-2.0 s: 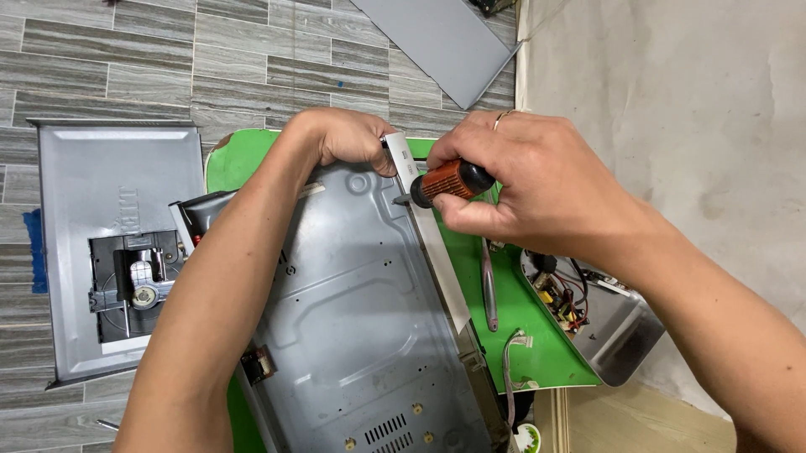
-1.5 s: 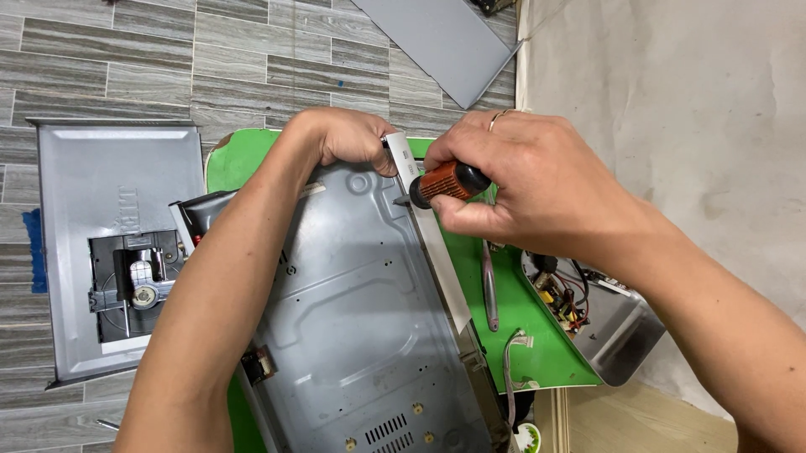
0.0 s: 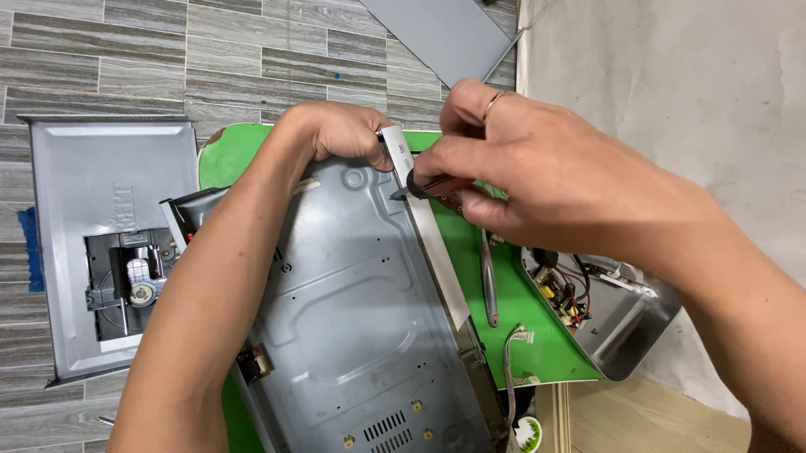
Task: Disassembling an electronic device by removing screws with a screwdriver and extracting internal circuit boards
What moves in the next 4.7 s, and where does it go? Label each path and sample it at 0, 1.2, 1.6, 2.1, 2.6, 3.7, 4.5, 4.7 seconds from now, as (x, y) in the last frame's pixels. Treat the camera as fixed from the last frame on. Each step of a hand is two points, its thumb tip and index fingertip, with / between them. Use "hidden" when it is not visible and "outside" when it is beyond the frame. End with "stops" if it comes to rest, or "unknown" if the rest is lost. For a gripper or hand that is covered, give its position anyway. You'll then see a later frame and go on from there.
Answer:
orange and black screwdriver: (435, 186) (404, 202) (411, 194) (414, 191) (401, 207) (407, 203) (422, 200) (426, 199)
right hand: (468, 191)/(427, 180) (419, 230)/(431, 188) (412, 203)/(424, 156) (411, 196)/(453, 178) (409, 207)/(445, 197) (407, 195)/(466, 205) (411, 170)/(430, 178) (413, 233)/(441, 165)

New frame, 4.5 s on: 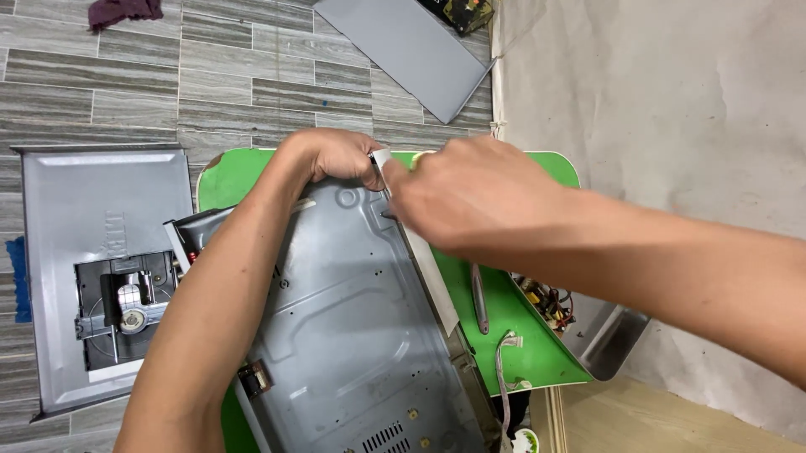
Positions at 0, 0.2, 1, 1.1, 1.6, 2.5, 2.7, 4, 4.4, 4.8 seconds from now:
left hand: (372, 188)/(384, 183) (374, 191)/(386, 185) (369, 187)/(387, 187) (366, 190)/(386, 185) (371, 190)/(387, 184) (376, 190)/(385, 179) (377, 194)/(389, 180) (371, 194)/(381, 182) (355, 187)/(376, 182) (366, 193)/(380, 184)
right hand: (400, 181)/(417, 189) (404, 238)/(426, 177) (428, 195)/(374, 156) (449, 195)/(393, 191) (387, 205)/(408, 165) (419, 216)/(436, 190) (439, 207)/(428, 195) (420, 191)/(415, 186) (384, 220)/(391, 172) (380, 217)/(386, 160)

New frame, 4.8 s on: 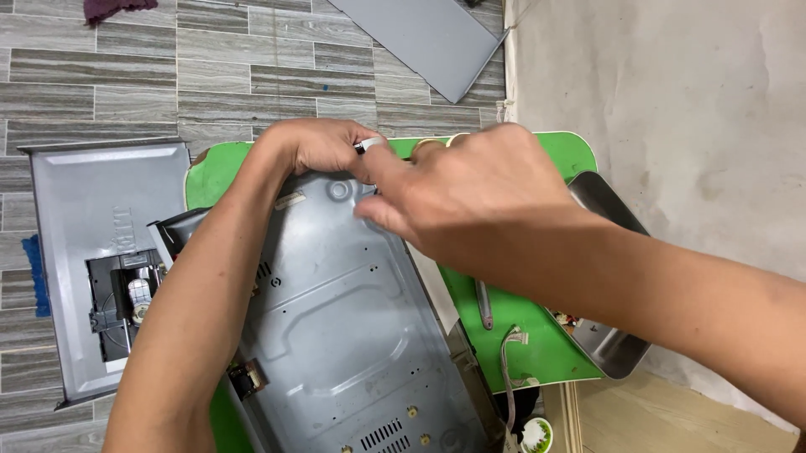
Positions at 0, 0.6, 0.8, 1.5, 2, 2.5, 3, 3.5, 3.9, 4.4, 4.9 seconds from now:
left hand: (366, 183)/(381, 173) (362, 187)/(383, 183) (372, 177)/(375, 169) (367, 185)/(381, 182) (359, 180)/(382, 175) (386, 179)/(382, 180) (353, 182)/(371, 183) (356, 183)/(380, 170) (362, 179)/(368, 179) (359, 179)/(385, 176) (369, 178)/(363, 174)
right hand: (369, 215)/(375, 151) (441, 191)/(363, 189) (350, 234)/(367, 163) (422, 207)/(378, 213) (417, 203)/(373, 188) (435, 198)/(376, 209) (436, 201)/(359, 199) (391, 246)/(319, 153) (400, 231)/(348, 192) (365, 260)/(341, 154) (331, 239)/(380, 158)

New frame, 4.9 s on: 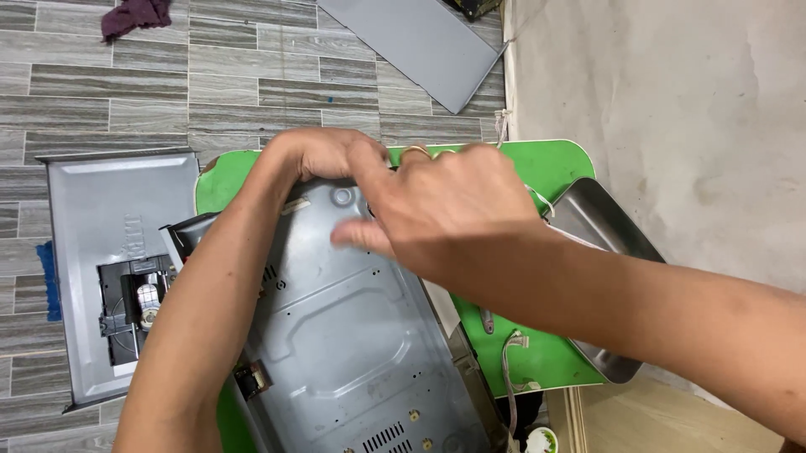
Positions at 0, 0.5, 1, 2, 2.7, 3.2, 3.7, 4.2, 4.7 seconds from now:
orange and black screwdriver: hidden hidden hidden hidden hidden (724, 302) (595, 426) (657, 409) (593, 319)
gray metal DVD player chassis: (345, 331) (345, 329) (348, 331) (346, 331) (342, 330) (336, 332) (329, 328) (345, 348) (345, 348)
left hand: (370, 183)/(365, 179) (365, 186)/(379, 182) (379, 182)/(393, 181) (367, 184)/(366, 179) (377, 183)/(381, 183) (369, 194)/(379, 180) (360, 188)/(383, 159) (359, 272)/(366, 216) outside
right hand: (333, 238)/(379, 161) (350, 256)/(315, 161) (388, 211)/(343, 204) (379, 199)/(354, 178) (404, 203)/(377, 231) (767, 331)/(739, 264) (595, 447)/(567, 416) (619, 405)/(613, 387) (576, 339)/(577, 301)

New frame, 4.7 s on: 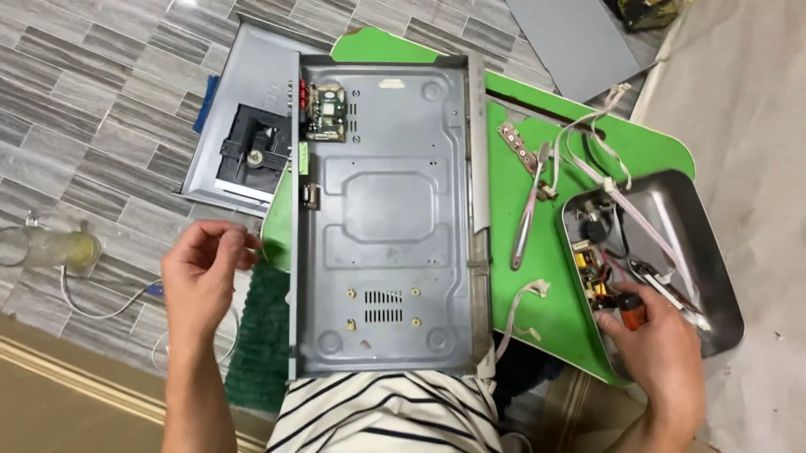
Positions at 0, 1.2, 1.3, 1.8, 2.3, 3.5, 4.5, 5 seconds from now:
orange and black screwdriver: (626, 308) (747, 371) (732, 381) (563, 399) (507, 349) (478, 349) (477, 339) (482, 342)
gray metal DVD player chassis: (387, 214) (373, 194) (380, 193) (389, 197) stops
brown power circuit board with yellow transformer: (592, 274) (700, 313) (683, 317) (536, 323) (424, 304) (297, 243) (404, 318) (414, 326)
left hand: (237, 230)/(243, 235) (292, 233)/(277, 208) (302, 232)/(282, 207) (496, 366)/(509, 307) (413, 308)/(425, 280) (301, 275)/(275, 224) (384, 360)/(404, 292) (384, 368)/(407, 312)
right hand: (599, 320)/(616, 288) (711, 354)/(718, 315) (693, 363)/(729, 322) (527, 367)/(563, 347) (474, 333)/(475, 312) (445, 344)/(441, 319) (444, 337)/(445, 333) (451, 338)/(459, 341)

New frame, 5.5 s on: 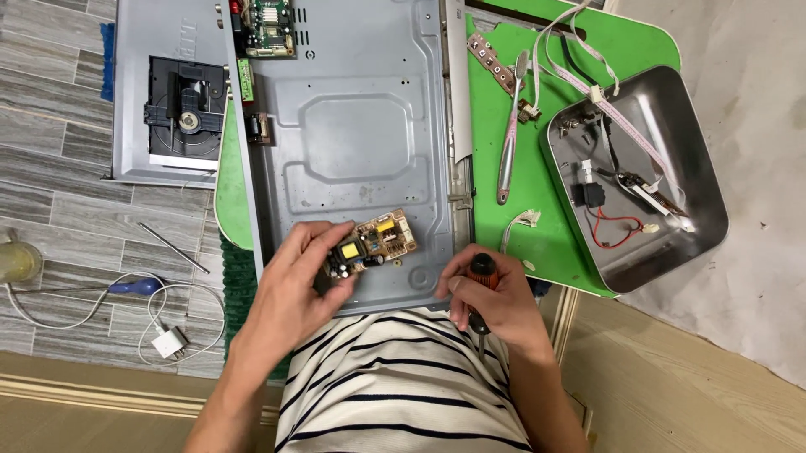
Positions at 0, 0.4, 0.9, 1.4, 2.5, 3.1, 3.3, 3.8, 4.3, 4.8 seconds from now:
orange and black screwdriver: (481, 282) (482, 284) (482, 282) (482, 283) (480, 284) (477, 283) (476, 280) (476, 279) (474, 280) (423, 239)
brown power circuit board with yellow transformer: (370, 244) (310, 201) (360, 250) (364, 250) (354, 253) (348, 250) (350, 247) (349, 244) (350, 231) (345, 188)
left hand: (349, 278)/(349, 229) (303, 243)/(280, 191) (345, 282)/(341, 241) (338, 275)/(344, 241) (317, 281)/(324, 225) (311, 280)/(303, 211) (311, 277)/(305, 210) (310, 270)/(307, 214) (319, 261)/(308, 221) (312, 205)/(313, 176)
right hand: (448, 284)/(441, 276) (449, 284)/(442, 274) (451, 283)/(443, 276) (449, 283)/(441, 275) (448, 282)/(437, 279) (450, 284)/(442, 279) (447, 280)/(442, 273) (450, 279)/(444, 275) (444, 280)/(440, 276) (422, 247)/(428, 219)

